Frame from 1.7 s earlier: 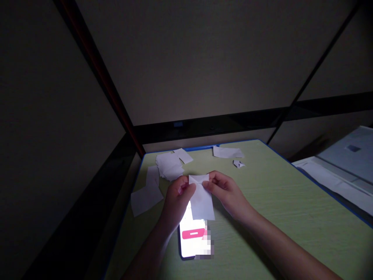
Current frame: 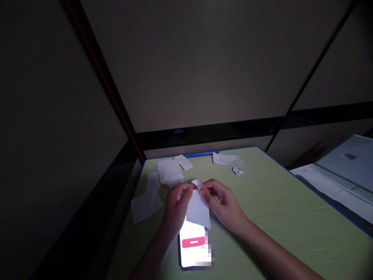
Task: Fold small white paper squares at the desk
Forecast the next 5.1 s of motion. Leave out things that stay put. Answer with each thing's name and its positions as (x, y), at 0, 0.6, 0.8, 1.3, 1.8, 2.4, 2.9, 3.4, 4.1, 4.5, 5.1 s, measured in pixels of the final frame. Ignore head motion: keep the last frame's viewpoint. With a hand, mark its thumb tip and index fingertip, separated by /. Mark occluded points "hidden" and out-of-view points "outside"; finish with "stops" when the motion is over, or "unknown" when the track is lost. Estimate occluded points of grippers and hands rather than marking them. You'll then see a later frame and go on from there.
small white paper sheet: (198, 205) (200, 207) (198, 207) (198, 208) (199, 211) (195, 207) (198, 201) (200, 203) (203, 204) (204, 209) (203, 205)
left hand: (191, 188)/(196, 189) (195, 192)/(197, 191) (189, 186)/(194, 192) (191, 184)/(192, 194) (194, 189)/(190, 195) (195, 191)/(194, 189) (195, 189)/(197, 188) (198, 192)/(198, 194) (201, 196)/(199, 200) (200, 199)/(200, 204) (200, 194)/(198, 200)
right hand: (203, 192)/(200, 193) (204, 195)/(198, 192) (203, 196)/(197, 193) (202, 198)/(196, 196) (202, 201)/(194, 199) (203, 189)/(201, 194) (201, 192)/(202, 187) (201, 191)/(199, 192) (203, 190)/(202, 196) (202, 193)/(202, 196) (204, 190)/(208, 197)

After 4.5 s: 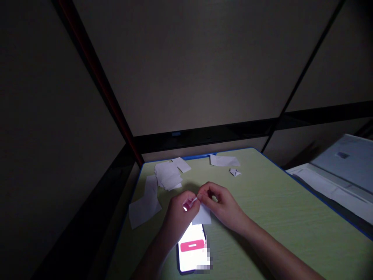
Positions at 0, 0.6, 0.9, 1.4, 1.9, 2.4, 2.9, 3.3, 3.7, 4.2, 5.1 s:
small white paper sheet: (202, 212) (201, 207) (199, 210) (196, 203) (200, 208) (199, 201) (202, 206) (204, 208) (208, 210) (209, 207) (208, 225)
left hand: (198, 201)/(198, 206) (198, 196)/(196, 202) (196, 195)/(195, 204) (190, 190)/(192, 192) (193, 191)/(194, 188) (195, 194)/(195, 192) (196, 194)/(196, 196) (196, 195)/(197, 200) (197, 197)/(197, 204) (199, 199)/(198, 207) (197, 202)/(193, 215)
right hand: (200, 195)/(200, 198) (202, 192)/(206, 199) (201, 196)/(204, 203) (200, 196)/(201, 192) (201, 196)/(200, 187) (203, 198)/(199, 194) (201, 198)/(199, 200) (197, 199)/(202, 204) (200, 201)/(206, 206) (201, 195)/(207, 201) (202, 200)/(214, 209)

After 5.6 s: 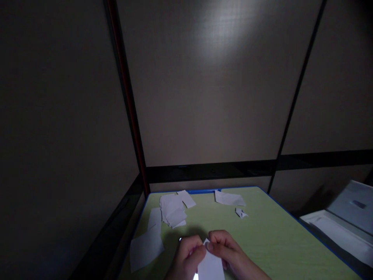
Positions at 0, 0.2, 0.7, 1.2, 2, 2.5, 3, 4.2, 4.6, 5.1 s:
small white paper sheet: (210, 264) (208, 268) (209, 271) (204, 270) (207, 247) (208, 244) (208, 248) (204, 242) (207, 249) (204, 243)
left hand: (204, 245)/(203, 255) (204, 250)/(205, 254) (205, 254)/(205, 258) (200, 244)/(198, 253) (199, 231)/(198, 245) (201, 236)/(199, 220) (198, 231)/(201, 223) (196, 232)/(199, 230) (198, 233)/(201, 236) (198, 232)/(200, 235)
right hand: (208, 244)/(215, 254) (207, 246)/(208, 254) (210, 253)/(215, 262) (204, 244)/(213, 262) (206, 232)/(213, 245) (206, 230)/(213, 240) (205, 235)/(204, 237) (208, 234)/(203, 225) (206, 231)/(205, 234) (206, 233)/(205, 234)

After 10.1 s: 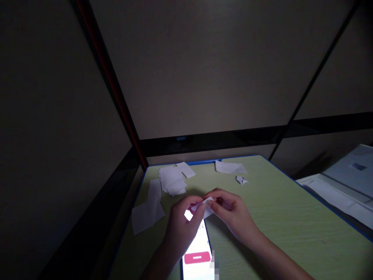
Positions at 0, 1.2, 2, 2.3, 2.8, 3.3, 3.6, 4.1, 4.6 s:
left hand: (203, 205)/(205, 205) (202, 204)/(205, 206) (206, 206)/(205, 211) (203, 203)/(202, 208) (199, 199)/(201, 203) (199, 201)/(202, 204) (200, 202)/(200, 210) (198, 202)/(198, 210) (203, 208)/(204, 199)
right hand: (207, 202)/(204, 201) (208, 198)/(207, 201) (207, 199)/(207, 203) (207, 199)/(207, 205) (206, 200)/(207, 208) (204, 204)/(206, 208) (204, 206)/(206, 209) (205, 203)/(207, 214) (209, 195)/(210, 208)

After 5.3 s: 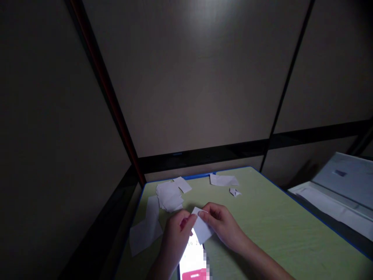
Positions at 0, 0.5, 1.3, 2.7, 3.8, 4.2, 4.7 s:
small white paper sheet: (202, 226) (200, 222) (194, 210) (196, 221) (198, 220) stops
left hand: (194, 216)/(192, 228) (197, 215)/(193, 224) (193, 211)/(196, 217) (190, 213)/(191, 224) (190, 214)/(193, 211) (191, 214)/(193, 211) (189, 212)/(190, 211)
right hand: (199, 213)/(203, 222) (201, 210)/(200, 219) (205, 209)/(200, 203) (202, 213)/(199, 211) (202, 211)/(201, 209) stops

